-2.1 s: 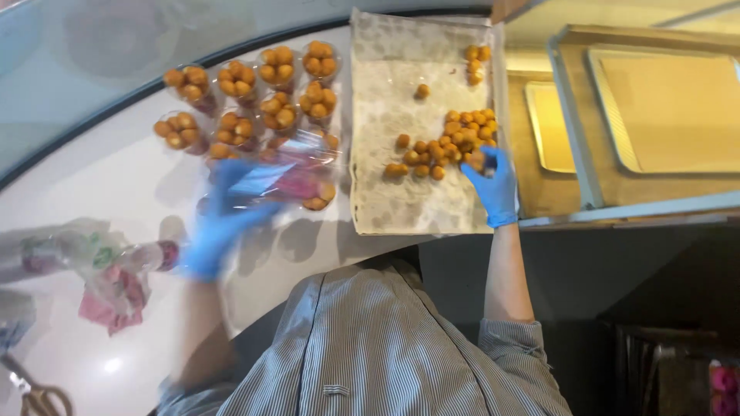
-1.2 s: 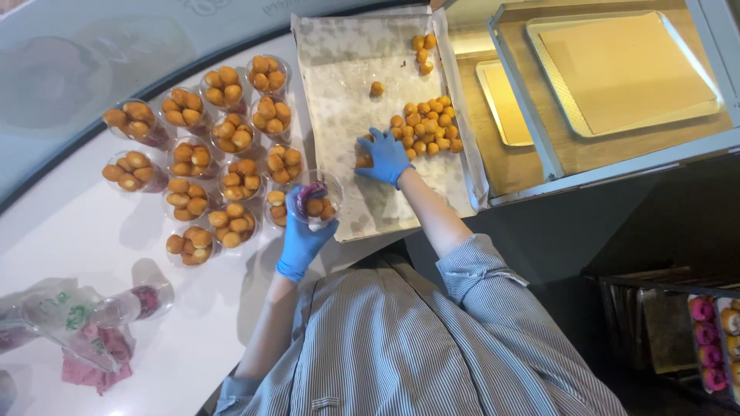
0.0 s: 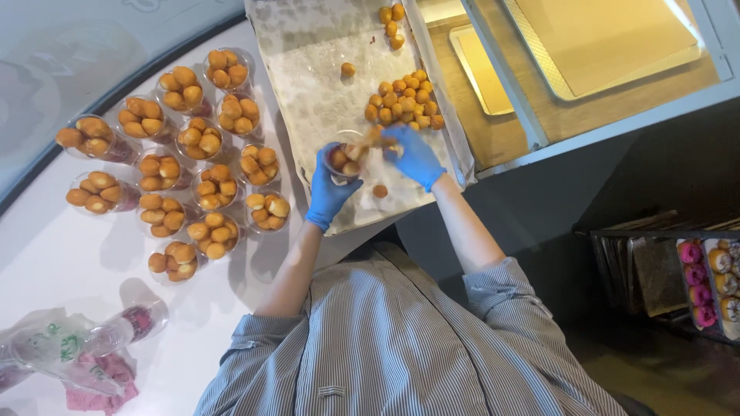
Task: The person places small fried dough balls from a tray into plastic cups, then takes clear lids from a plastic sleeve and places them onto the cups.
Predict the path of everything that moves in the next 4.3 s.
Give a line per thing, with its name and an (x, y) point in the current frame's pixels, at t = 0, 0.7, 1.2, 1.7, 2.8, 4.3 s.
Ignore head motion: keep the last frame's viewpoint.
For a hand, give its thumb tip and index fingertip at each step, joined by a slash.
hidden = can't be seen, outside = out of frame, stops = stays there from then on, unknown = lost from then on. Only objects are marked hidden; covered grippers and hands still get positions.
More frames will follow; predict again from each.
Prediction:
clear plastic cup with pink logo: (343, 159) (350, 162) (346, 165) (343, 168) (356, 138) (353, 153)
left hand: (360, 180)/(339, 146) (357, 175)/(339, 143) (359, 178)/(343, 145) (360, 180)/(337, 151) (372, 158)/(346, 124) (373, 166)/(348, 138)
right hand: (385, 154)/(382, 135) (386, 163)/(392, 137) (353, 180)/(337, 171) (385, 150)/(375, 124) (363, 146)/(358, 118) (373, 143)/(380, 119)

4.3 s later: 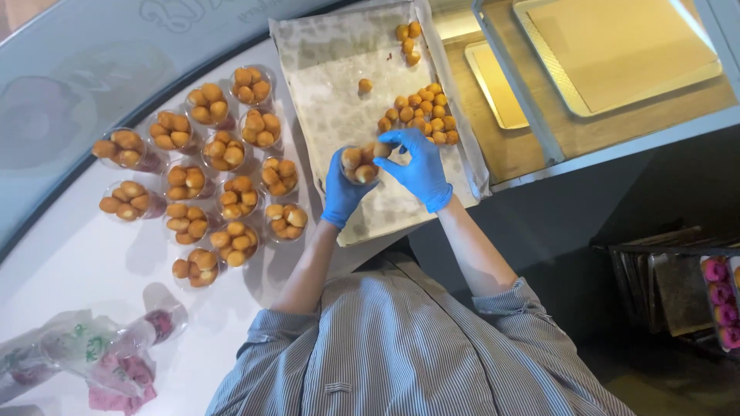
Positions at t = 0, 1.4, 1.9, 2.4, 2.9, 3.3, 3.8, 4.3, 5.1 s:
clear plastic cup with pink logo: (360, 165) (328, 188) (310, 186) (321, 181) (231, 222) (80, 255) (135, 250) (127, 234) (127, 234)
clear plastic cup with pink logo: hidden hidden hidden hidden hidden hidden hidden (139, 330) (85, 235)
fried dough ball: (364, 86) (364, 86) (364, 86) (364, 86) (364, 86) (364, 86) (364, 86) (377, 66) (379, 76)
left hand: (378, 179)/(355, 151) (357, 196)/(330, 165) (344, 197)/(317, 167) (354, 190)/(330, 159) (290, 224)/(250, 194) (159, 239)/(101, 234) (185, 252)/(137, 249) (162, 333)/(135, 333) (153, 302)/(113, 268)
right hand: (379, 157)/(386, 135) (403, 119)/(399, 102) (387, 127)/(381, 121) (337, 190)/(328, 178) (345, 129)/(343, 127) (393, 150)/(390, 123) (398, 130)/(396, 108) (377, 79)/(378, 65) (377, 94)/(379, 72)

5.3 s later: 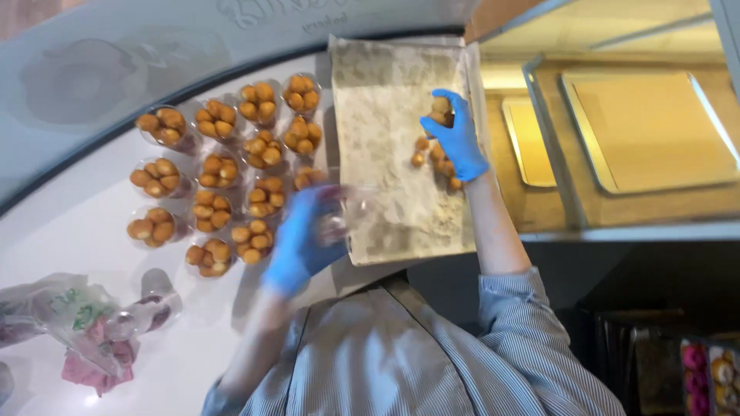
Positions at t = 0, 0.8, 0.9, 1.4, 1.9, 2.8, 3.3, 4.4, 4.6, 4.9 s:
clear plastic cup with pink logo: (343, 211) (371, 211) (364, 210) (360, 201) (366, 200) (391, 197) (390, 188) (377, 195) (366, 199) (366, 198)
left hand: (321, 203)/(330, 190) (379, 228)/(370, 192) (373, 228)/(362, 191) (369, 223)/(358, 186) (371, 225)/(364, 189) (398, 213)/(390, 181) (396, 212)/(385, 177) (388, 214)/(373, 182) (380, 218)/(358, 184) (382, 217)/(358, 183)
right hand: (423, 122)/(434, 95) (419, 162)/(435, 120) (405, 162)/(414, 124) (395, 179)/(402, 172) (411, 187)/(420, 181) (443, 188)/(452, 162) (429, 185)/(437, 162) (386, 145)/(381, 122) (381, 155)/(380, 150) (427, 187)/(432, 172)

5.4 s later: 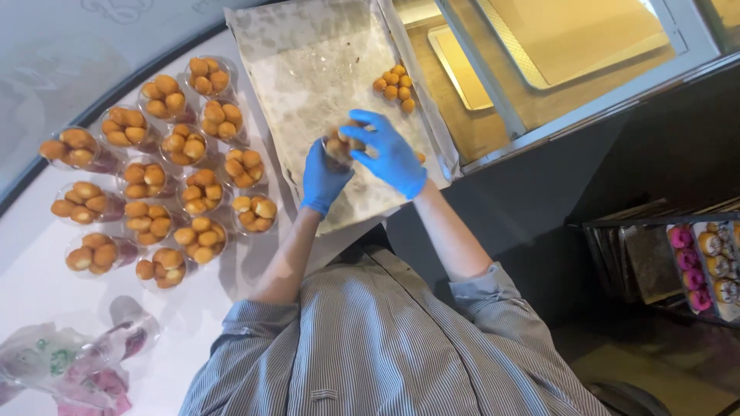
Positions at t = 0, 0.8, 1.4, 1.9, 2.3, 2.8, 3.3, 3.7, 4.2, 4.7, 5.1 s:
clear plastic cup with pink logo: (340, 146) (349, 156) (345, 168) (354, 175) (338, 179) (345, 168) (340, 166) (331, 165) (342, 172) (324, 180) (65, 310)
left hand: (351, 165)/(328, 138) (358, 165)/(338, 135) (371, 174)/(350, 146) (370, 184)/(357, 155) (351, 187)/(339, 166) (360, 178)/(342, 153) (363, 173)/(342, 148) (353, 172)/(332, 149) (364, 177)/(345, 152) (355, 187)/(336, 160) (185, 270)/(124, 272)
right hand: (354, 154)/(345, 131) (361, 151)/(351, 126) (355, 172)/(337, 152) (358, 184)/(346, 169) (408, 153)/(399, 139) (405, 157)/(408, 143) (354, 175)/(350, 164) (406, 165)/(405, 152) (353, 172)/(348, 156) (356, 168)/(353, 143) (398, 129)/(402, 138)

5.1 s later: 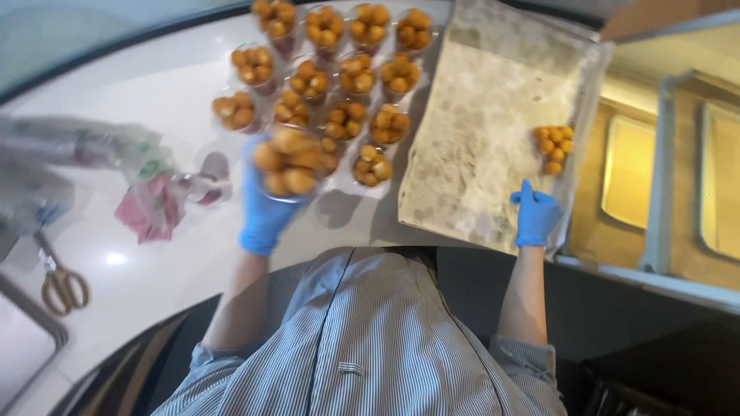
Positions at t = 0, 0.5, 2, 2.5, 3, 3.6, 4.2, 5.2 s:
clear plastic cup with pink logo: (289, 163) (203, 147) (160, 114) (186, 108) stops
left hand: (315, 176)/(279, 144) (232, 162)/(195, 147) (219, 183)/(212, 178) (213, 182)/(215, 171) (239, 170)/(219, 169) (234, 173)/(218, 171) (238, 177)/(220, 174) (357, 191)/(357, 186)
right hand: (524, 186)/(519, 194) (563, 185)/(563, 177) (304, 37)/(305, 34) (537, 123)/(543, 114) (497, 119)/(510, 114) (345, 34)/(342, 26) (419, 24)/(418, 2) (486, 180)/(537, 168)

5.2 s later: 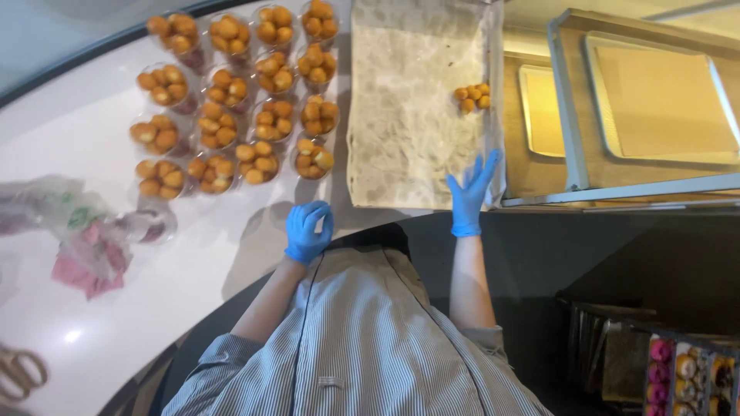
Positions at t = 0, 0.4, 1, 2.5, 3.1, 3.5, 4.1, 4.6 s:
pink cloth: (90, 263) (90, 263) (90, 263) (90, 263) (90, 263) (126, 325) (255, 289) (452, 273)
left hand: (328, 212)/(327, 208) (258, 244)/(247, 239) (93, 285)/(87, 280) (216, 287)/(202, 276) (441, 209)/(456, 198) (171, 267)/(172, 257) (249, 259)/(256, 243) (446, 216)/(450, 218)
right hand: (450, 172)/(495, 152) (453, 159)/(476, 137) (412, 133)/(400, 127) (400, 233)/(400, 218) (494, 178)/(497, 152) (452, 209)/(492, 196) (473, 223)/(452, 188) (488, 266)/(451, 227)

